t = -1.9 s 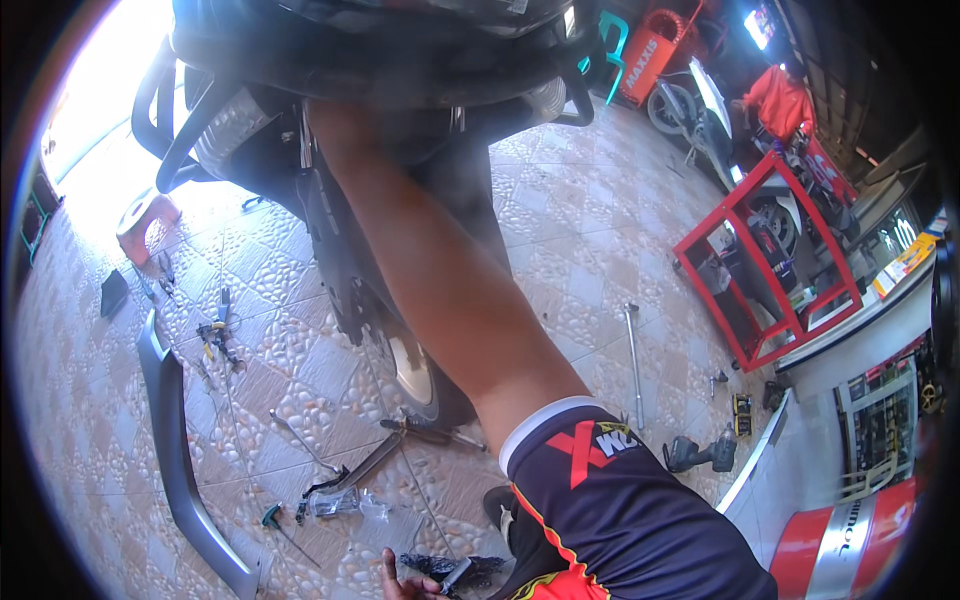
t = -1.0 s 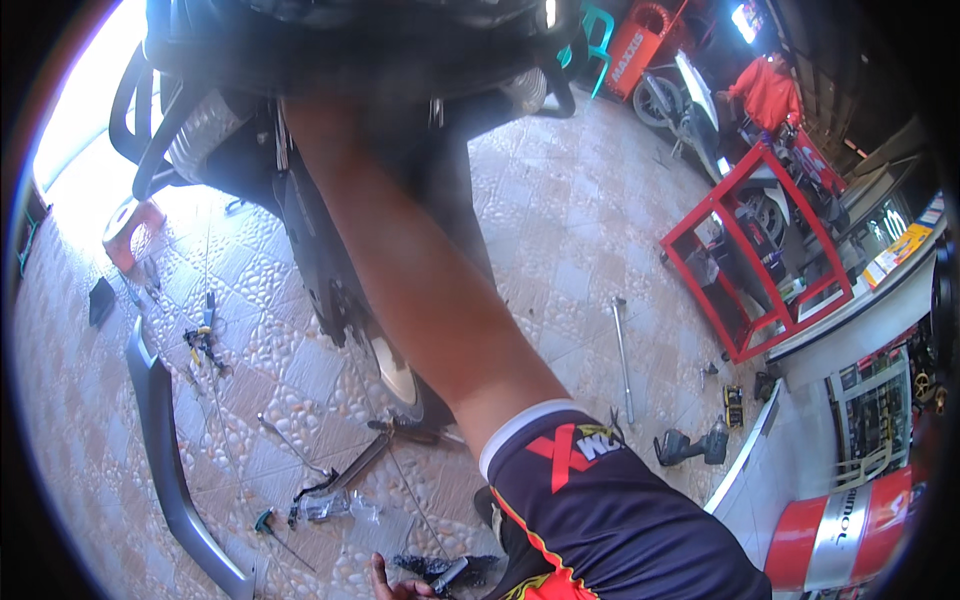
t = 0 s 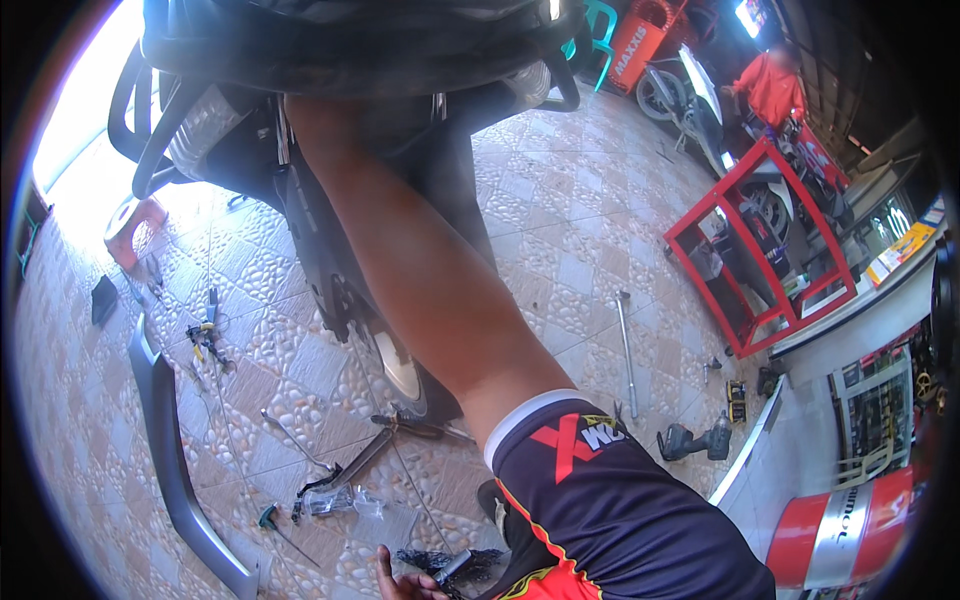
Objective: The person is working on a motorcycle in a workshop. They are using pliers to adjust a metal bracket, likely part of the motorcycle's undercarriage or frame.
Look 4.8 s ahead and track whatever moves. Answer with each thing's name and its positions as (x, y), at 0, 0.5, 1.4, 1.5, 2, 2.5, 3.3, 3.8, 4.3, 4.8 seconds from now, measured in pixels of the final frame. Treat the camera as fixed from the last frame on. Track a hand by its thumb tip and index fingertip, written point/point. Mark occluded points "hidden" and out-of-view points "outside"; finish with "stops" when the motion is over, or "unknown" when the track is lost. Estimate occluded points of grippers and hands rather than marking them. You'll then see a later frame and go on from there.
left hand: outside/(401, 561) outside/(408, 568) outside/(392, 550) outside/(392, 550) outside/(400, 550) outside/(397, 550) outside/(389, 552) outside/(388, 551) outside/(419, 566) outside/(423, 569)
right hand: (295, 70)/(302, 69) (291, 70)/(301, 63) (298, 66)/(314, 45) (305, 70)/(322, 48) (350, 67)/(371, 43) (353, 59)/(377, 34) (292, 62)/(317, 36) (282, 60)/(307, 32) stops

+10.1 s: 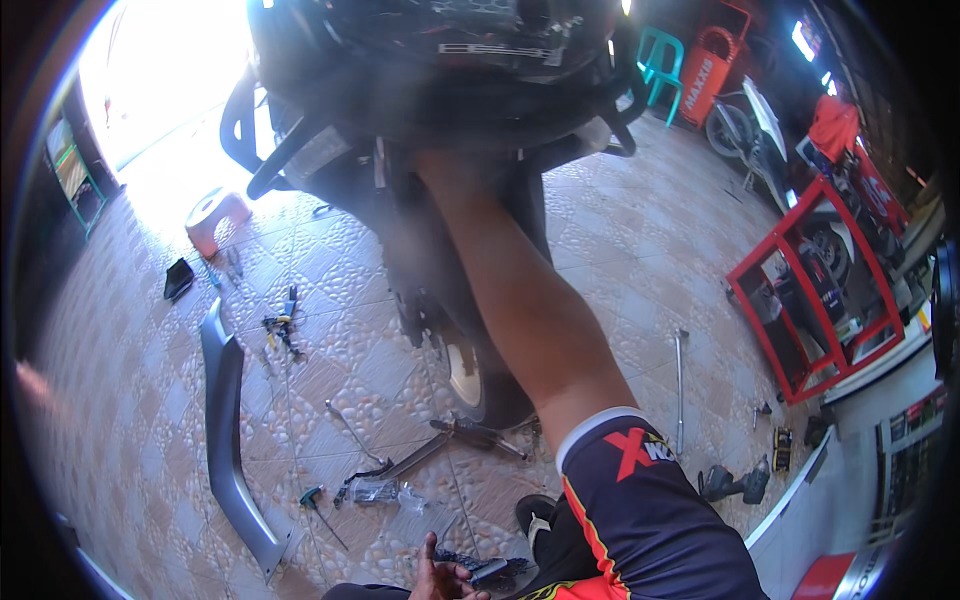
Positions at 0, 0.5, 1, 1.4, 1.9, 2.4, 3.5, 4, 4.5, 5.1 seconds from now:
black forked metal bracket: hidden hidden hidden (413, 353) (334, 509) (342, 525) (326, 521) (339, 508) (344, 513) (354, 512)
small black mounting piece: hidden hidden hidden hidden hidden (399, 446) (333, 503) (352, 495) hidden hidden
small clear plastic hardware bag: (411, 499) (411, 499) (411, 499) (411, 499) hidden hidden hidden hidden (418, 484) (415, 473)
left hand: (480, 598)/(434, 542) (486, 596)/(435, 540) (474, 594)/(424, 542) (449, 572)/(417, 534) (418, 565)/(411, 544) (398, 555)/(399, 548) (398, 559)/(387, 536) (382, 555)/(385, 537) (380, 556)/(388, 543) (386, 556)/(396, 543)

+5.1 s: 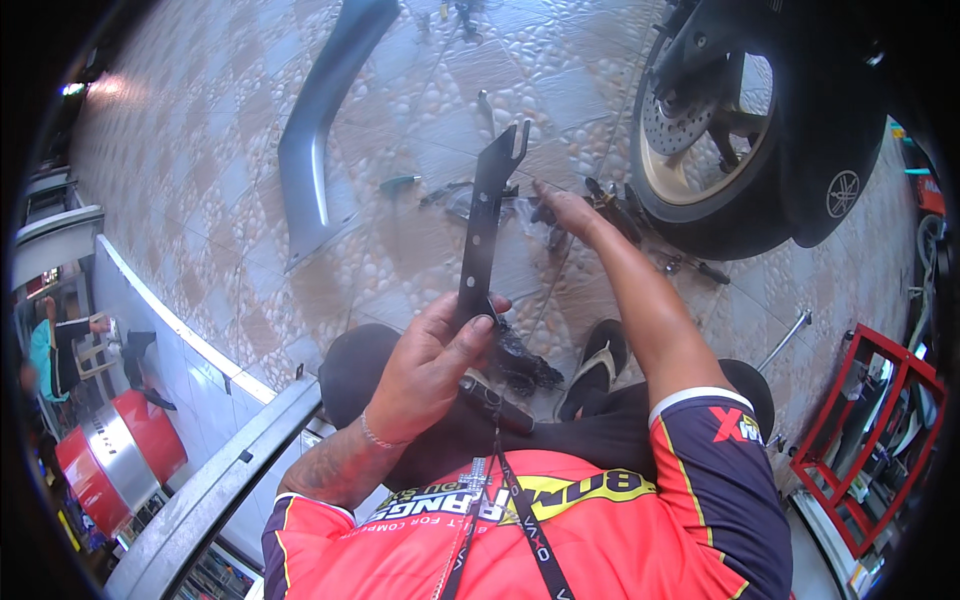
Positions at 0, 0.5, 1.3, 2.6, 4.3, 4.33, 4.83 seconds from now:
black forked metal bracket: (482, 232) (484, 240) (487, 254) (488, 260) (470, 261) (469, 261) (487, 246)
small black mounting piece: hidden hidden (552, 205) (549, 177) hidden hidden (508, 288)
small clear plastic hardware bag: (531, 219) (522, 238) (530, 228) (543, 219) (520, 249) stops
small silver bolt: hidden hidden hidden hidden (464, 307) (464, 309) (483, 298)
left hand: (490, 319)/(506, 303) (490, 330)/(507, 312) (495, 339)/(511, 323) (493, 354)/(510, 332) (487, 349)/(501, 321) (487, 346)/(501, 319) (493, 342)/(503, 318)
right hand: (534, 190)/(546, 213) (534, 232)/(548, 219) (540, 221)/(549, 209) (547, 201)/(541, 189) (488, 320)/(475, 298) (490, 320)/(476, 297) (495, 322)/(507, 295)

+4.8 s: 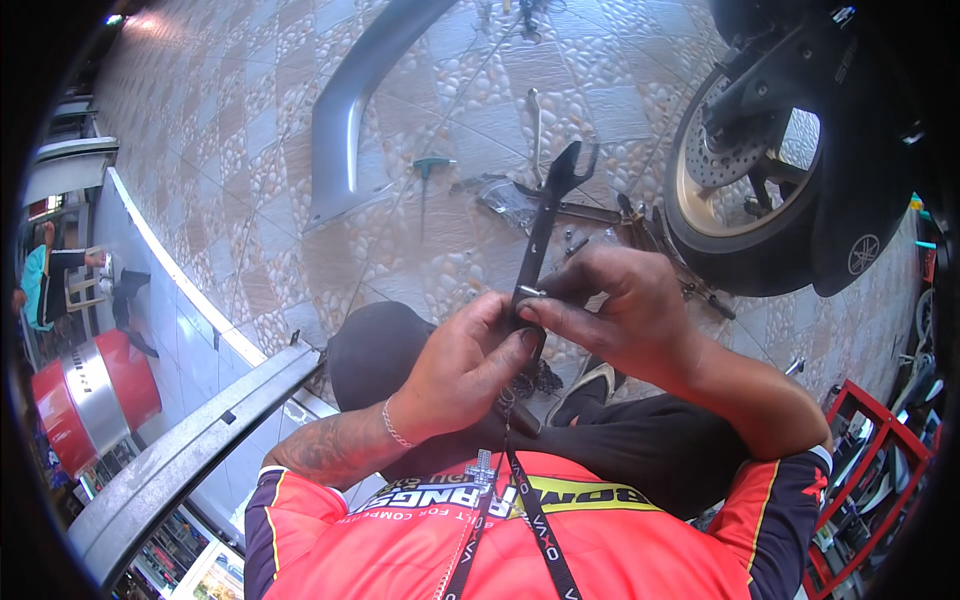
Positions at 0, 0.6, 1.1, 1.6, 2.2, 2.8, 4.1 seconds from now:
black forked metal bracket: (538, 240) (520, 246) (509, 246) (539, 242) (530, 211) (593, 230) (484, 267)
small black mounting piece: (558, 285) (538, 289) hidden hidden hidden hidden hidden
left hand: (530, 337)/(541, 315) (520, 342)/(519, 324) (507, 339)/(512, 326) (530, 338)/(531, 319) (508, 313)/(516, 291) (523, 335)/(540, 326) (483, 269)/(488, 264)
right hand: (539, 316)/(557, 292) (522, 317)/(525, 295) (511, 302)/(529, 301) (537, 306)/(550, 288) (522, 317)/(544, 268) (534, 338)/(539, 298) (482, 281)/(485, 246)

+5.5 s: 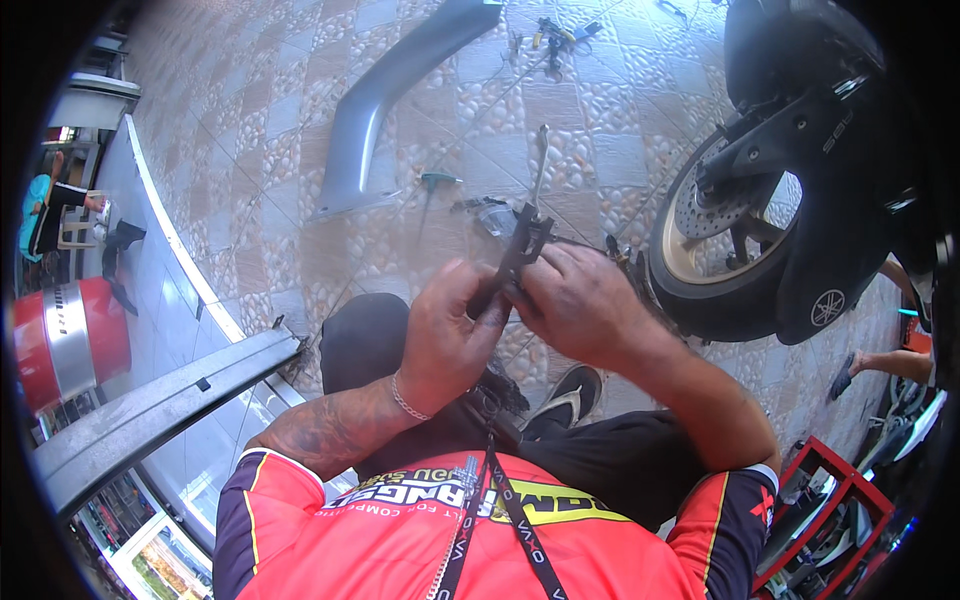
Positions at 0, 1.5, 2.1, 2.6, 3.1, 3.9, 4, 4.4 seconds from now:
black forked metal bracket: (510, 262) (496, 255) (490, 259) (478, 248) (490, 255) (492, 253) (498, 244) (488, 247)
left hand: (502, 300)/(499, 288) (493, 294)/(489, 287) (482, 298)/(477, 291) (483, 296)/(469, 287) (484, 289)/(475, 285) (491, 292)/(482, 288) (484, 287)/(481, 284) (490, 282)/(490, 273)
right hand: (508, 303)/(528, 283) (497, 280)/(495, 293) (511, 312)/(516, 294) (501, 306)/(511, 287) (494, 298)/(514, 284) (491, 272)/(498, 282) (489, 281)/(505, 276) (501, 279)/(518, 261)

